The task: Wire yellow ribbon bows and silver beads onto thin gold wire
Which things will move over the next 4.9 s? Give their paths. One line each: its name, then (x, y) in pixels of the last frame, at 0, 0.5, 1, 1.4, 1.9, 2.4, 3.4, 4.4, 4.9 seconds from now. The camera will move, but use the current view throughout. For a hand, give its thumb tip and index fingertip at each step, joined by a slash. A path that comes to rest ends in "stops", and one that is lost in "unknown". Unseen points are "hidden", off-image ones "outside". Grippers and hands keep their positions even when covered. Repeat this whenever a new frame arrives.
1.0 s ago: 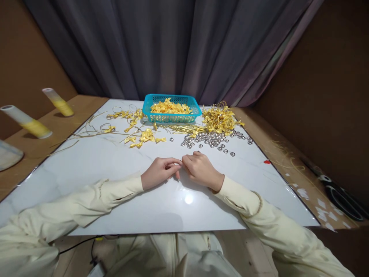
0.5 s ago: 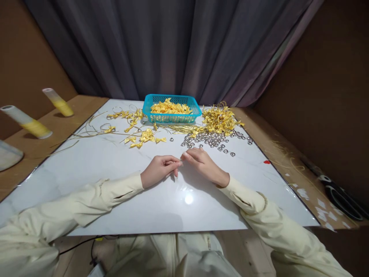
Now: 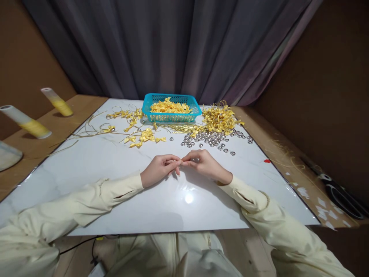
left hand: (182, 162)/(183, 165) (181, 162)/(181, 164) (181, 161)/(181, 165) (180, 161)/(180, 165) (180, 162)/(179, 166) (181, 160)/(180, 166) (181, 161)/(181, 162) (179, 163)/(183, 157) (178, 163)/(183, 158)

